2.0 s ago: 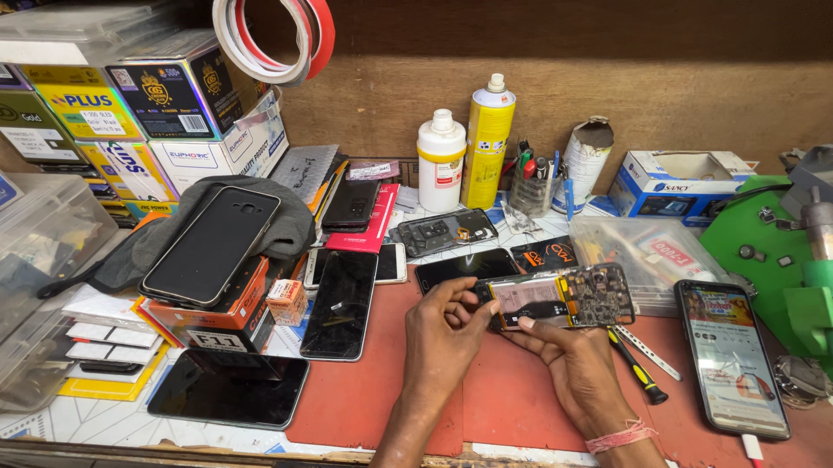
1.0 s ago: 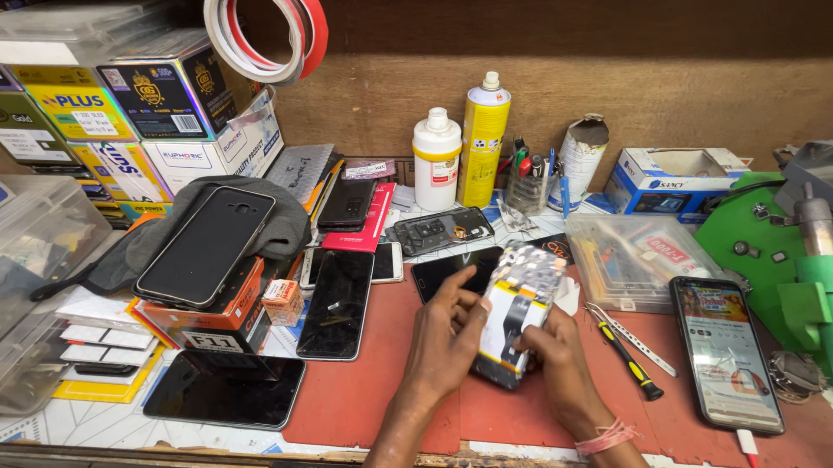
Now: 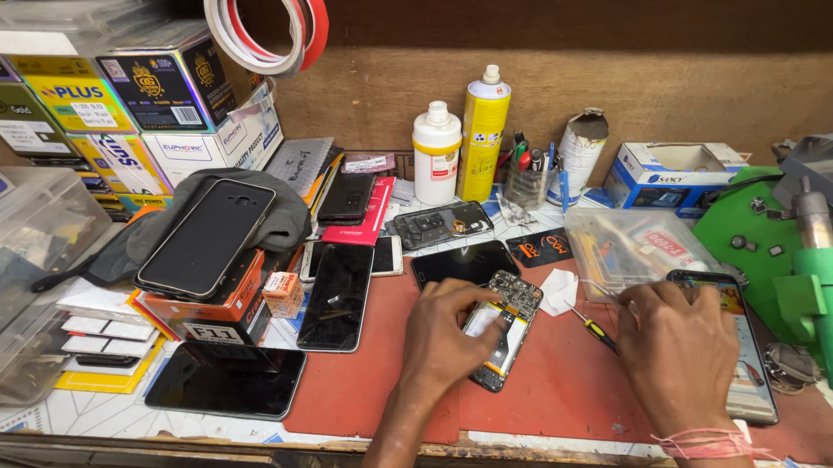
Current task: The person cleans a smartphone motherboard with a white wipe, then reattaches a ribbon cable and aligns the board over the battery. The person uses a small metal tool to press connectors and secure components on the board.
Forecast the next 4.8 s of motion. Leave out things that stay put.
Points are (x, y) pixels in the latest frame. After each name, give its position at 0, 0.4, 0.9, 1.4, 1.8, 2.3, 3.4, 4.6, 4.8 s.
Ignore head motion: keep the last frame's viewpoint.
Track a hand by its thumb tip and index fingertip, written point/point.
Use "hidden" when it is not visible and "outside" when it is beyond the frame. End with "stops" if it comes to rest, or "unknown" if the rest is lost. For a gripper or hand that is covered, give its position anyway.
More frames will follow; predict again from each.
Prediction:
opened smartphone with exposed motherboard and battery: (502, 331) (502, 332) (489, 326) (484, 331) (484, 330) (462, 309) stops
curved metal tweezers: (609, 294) (547, 306) (536, 289) (524, 296) (527, 301) (515, 300) (504, 326) stops
left hand: (500, 324)/(495, 300) (477, 301)/(470, 284) (458, 298)/(465, 272) (453, 296)/(452, 288) (470, 330)/(457, 283) (486, 366)/(478, 314) (454, 357)/(469, 308) stops
right hand: (627, 308)/(629, 300) (542, 313)/(555, 308) (537, 299)/(542, 303) (523, 304)/(526, 301) (537, 308)/(531, 302) (520, 308)/(515, 297) (504, 347)/(492, 325) (501, 350)/(485, 328) (506, 356)/(484, 330)

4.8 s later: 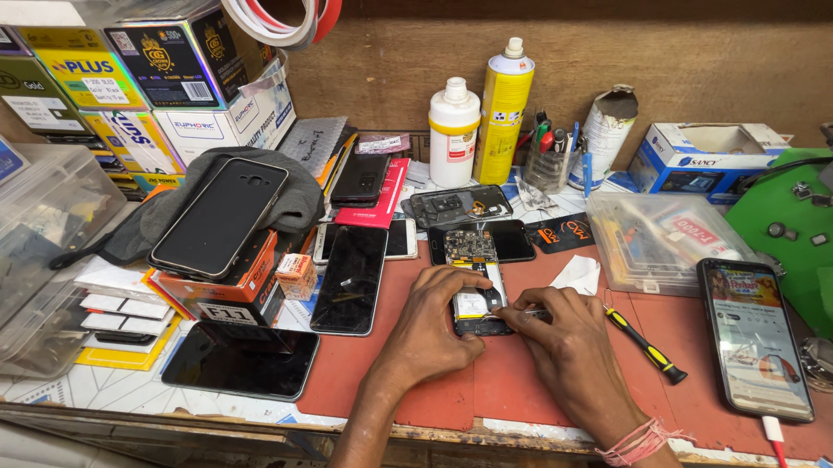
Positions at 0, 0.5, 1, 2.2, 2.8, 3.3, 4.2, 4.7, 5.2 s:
curved metal tweezers: (523, 312) (510, 315) (520, 312) (506, 317) (521, 317) (524, 334) (501, 341) (491, 343) (474, 354)
left hand: (468, 336)/(484, 285) (470, 340)/(484, 285) (469, 338)/(483, 284) (469, 339)/(482, 288) (453, 330)/(481, 287) (455, 312)/(475, 281) (438, 302)/(463, 270) (436, 297)/(461, 268) (436, 296)/(461, 275)
right hand: (524, 337)/(501, 310) (516, 326)/(502, 305) (519, 335)/(498, 311) (515, 329)/(501, 309) (520, 324)/(513, 308) (508, 336)/(503, 316) (485, 343)/(482, 326) (475, 343)/(478, 329) (470, 358)/(478, 337)

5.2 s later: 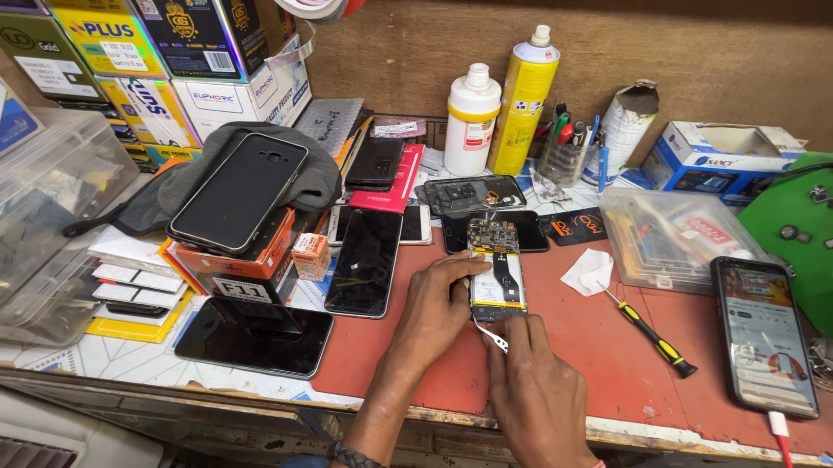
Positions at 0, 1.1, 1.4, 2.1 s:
curved metal tweezers: (496, 341) (502, 326) (552, 330) (547, 336)
left hand: (458, 283)/(484, 263) (459, 295)/(494, 272) (463, 293)/(496, 274) (484, 294)/(499, 277)
right hand: (492, 345)/(500, 324) (496, 328)/(510, 323) (532, 326)/(539, 317) (525, 333)/(538, 324)

